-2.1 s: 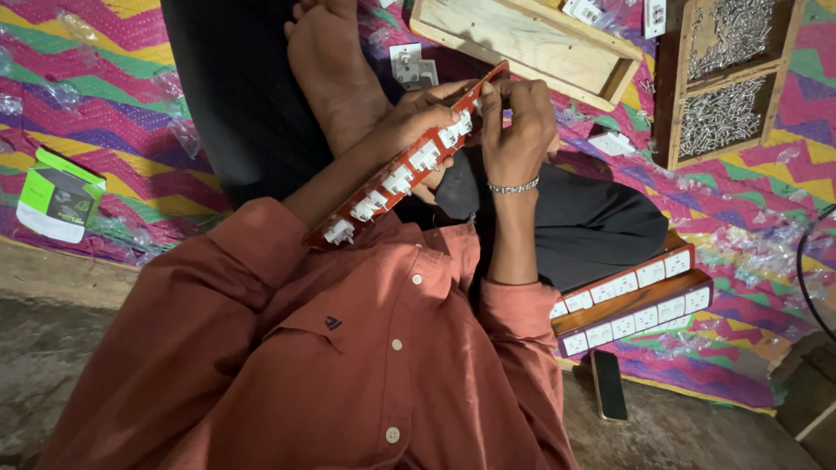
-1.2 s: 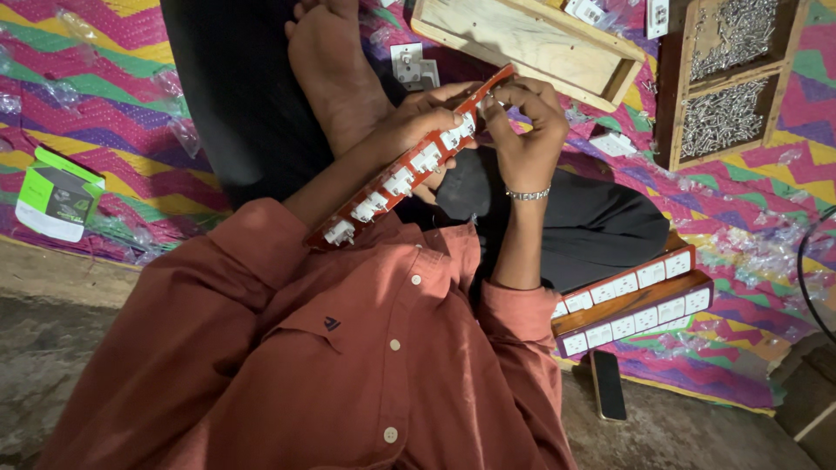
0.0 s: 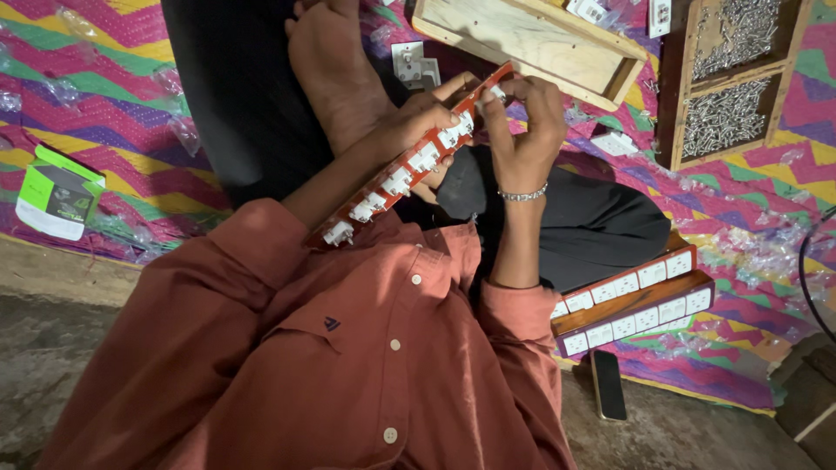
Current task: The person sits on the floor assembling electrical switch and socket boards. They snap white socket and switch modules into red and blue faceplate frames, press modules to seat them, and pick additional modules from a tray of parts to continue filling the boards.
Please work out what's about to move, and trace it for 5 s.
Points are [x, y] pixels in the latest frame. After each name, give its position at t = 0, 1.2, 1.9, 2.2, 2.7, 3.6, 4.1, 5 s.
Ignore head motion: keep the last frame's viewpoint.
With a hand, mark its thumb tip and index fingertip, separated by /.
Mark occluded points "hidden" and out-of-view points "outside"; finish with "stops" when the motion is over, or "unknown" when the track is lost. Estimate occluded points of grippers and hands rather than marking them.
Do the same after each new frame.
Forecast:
red faceplate with white switches and sockets: [409, 164] [408, 162] [408, 161] [408, 162] [409, 162] [417, 179] [418, 192] [424, 190]
left hand: [449, 119]/[475, 74] [457, 116]/[484, 85] [454, 116]/[485, 83] [453, 118]/[488, 87] [453, 120]/[485, 86] [463, 132]/[487, 99] [463, 145]/[492, 106] [465, 143]/[491, 109]
right hand: [491, 95]/[502, 93] [493, 91]/[497, 92] [490, 96]/[497, 92] [492, 97]/[498, 94] [494, 92]/[503, 91] [498, 117]/[505, 109] [500, 131]/[511, 117] [505, 126]/[514, 117]

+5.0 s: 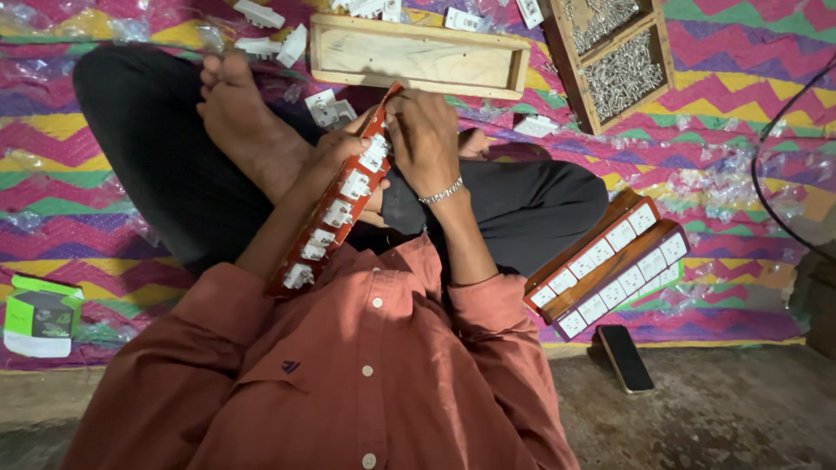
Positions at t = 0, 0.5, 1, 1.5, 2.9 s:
red faceplate with white switches and sockets: [342, 196] [351, 198] [359, 198] [350, 209] [343, 210]
left hand: [368, 144]/[387, 110] [374, 144]/[393, 110] [384, 148]/[408, 114] [370, 152]/[395, 141] [374, 150]/[412, 160]
right hand: [390, 118]/[393, 107] [396, 117]/[404, 109] [459, 91]/[451, 85] [408, 120]/[398, 111] [375, 137]/[358, 128]

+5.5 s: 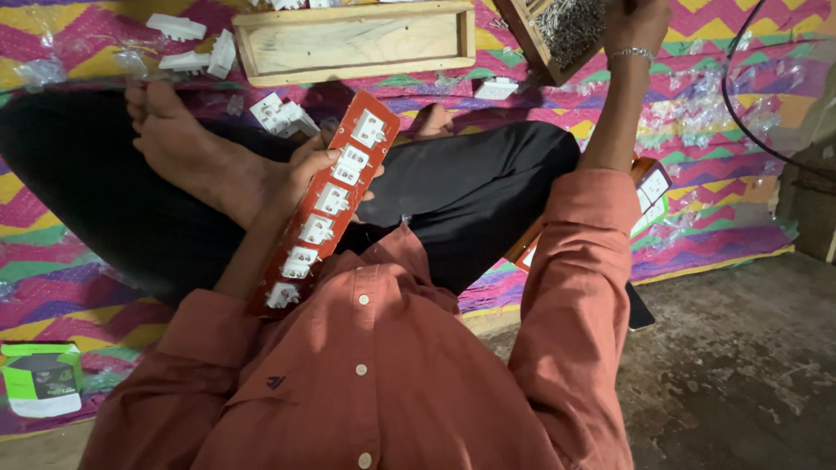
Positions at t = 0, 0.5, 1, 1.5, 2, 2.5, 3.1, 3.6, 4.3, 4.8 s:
red faceplate with white switches and sockets: [327, 206] [331, 212] [316, 221] [317, 220] [284, 206] [291, 218] [299, 212] [285, 203] [334, 204] [326, 219]
left hand: [343, 146]/[360, 134] [345, 152]/[367, 135] [325, 161]/[345, 147] [325, 162]/[340, 145] [343, 208]/[328, 170] [346, 206]/[342, 177] [342, 202]/[344, 168] [320, 181]/[292, 123] [351, 150]/[373, 134] [345, 164]/[368, 151]

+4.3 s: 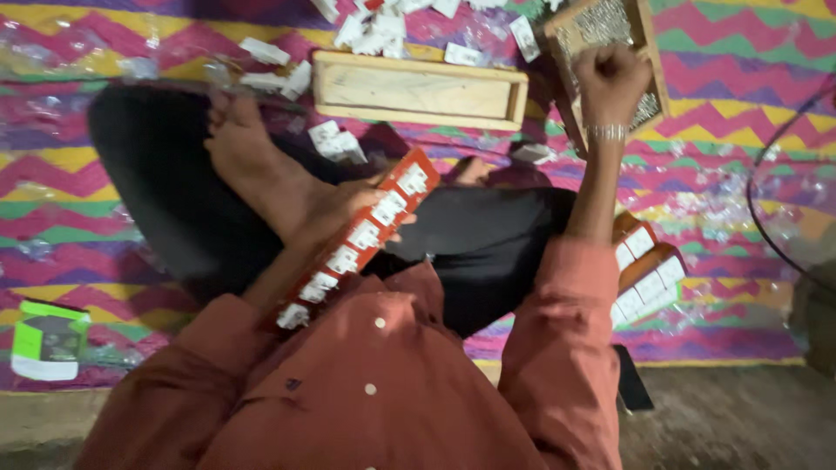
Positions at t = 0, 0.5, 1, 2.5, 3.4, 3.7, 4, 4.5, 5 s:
red faceplate with white switches and sockets: [355, 242] [346, 256] [328, 261] [319, 256] [339, 251] stops
left hand: [383, 195]/[407, 182] [375, 207]/[399, 198] [354, 212]/[378, 205] [353, 208]/[376, 205] [365, 205]/[389, 196] [373, 203]/[395, 188] [370, 202]/[392, 183] stops
right hand: [583, 36]/[582, 49] [412, 187]/[414, 184] [383, 194]/[385, 190] [372, 182]/[384, 183] [409, 168]/[406, 160] [418, 165]/[413, 158] [411, 166]/[407, 160] [413, 167]/[408, 158] [400, 177]/[400, 160]

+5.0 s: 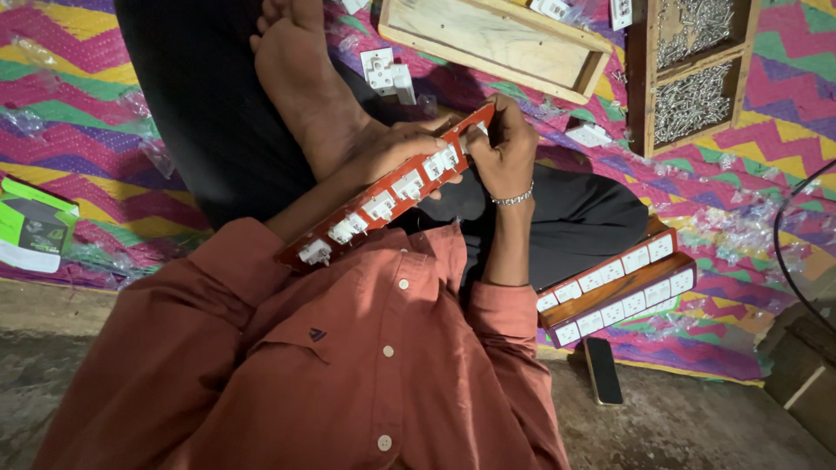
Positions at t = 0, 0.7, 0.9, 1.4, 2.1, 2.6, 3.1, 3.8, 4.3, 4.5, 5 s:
red faceplate with white switches and sockets: [392, 191] [394, 188] [384, 193] [389, 220] [399, 221] [398, 215] [401, 216] [399, 214] [404, 223] [433, 235] [559, 99]
left hand: [441, 143]/[463, 124] [437, 139]/[458, 130] [438, 137]/[461, 109] [446, 172]/[460, 132] [453, 167]/[471, 132] [447, 158]/[465, 126] [459, 168]/[477, 132] [455, 158]/[471, 127] [461, 178]/[478, 140] [493, 210]/[513, 159] [601, 136]/[682, 140]
right hand: [477, 125]/[482, 106] [469, 125]/[501, 93] [462, 127]/[496, 86] [475, 131]/[488, 102] [478, 138]/[496, 105] [469, 134]/[490, 98] [484, 123]/[493, 95] [484, 128]/[495, 100] [496, 130]/[500, 110] [554, 148]/[552, 129] [644, 194]/[640, 174]

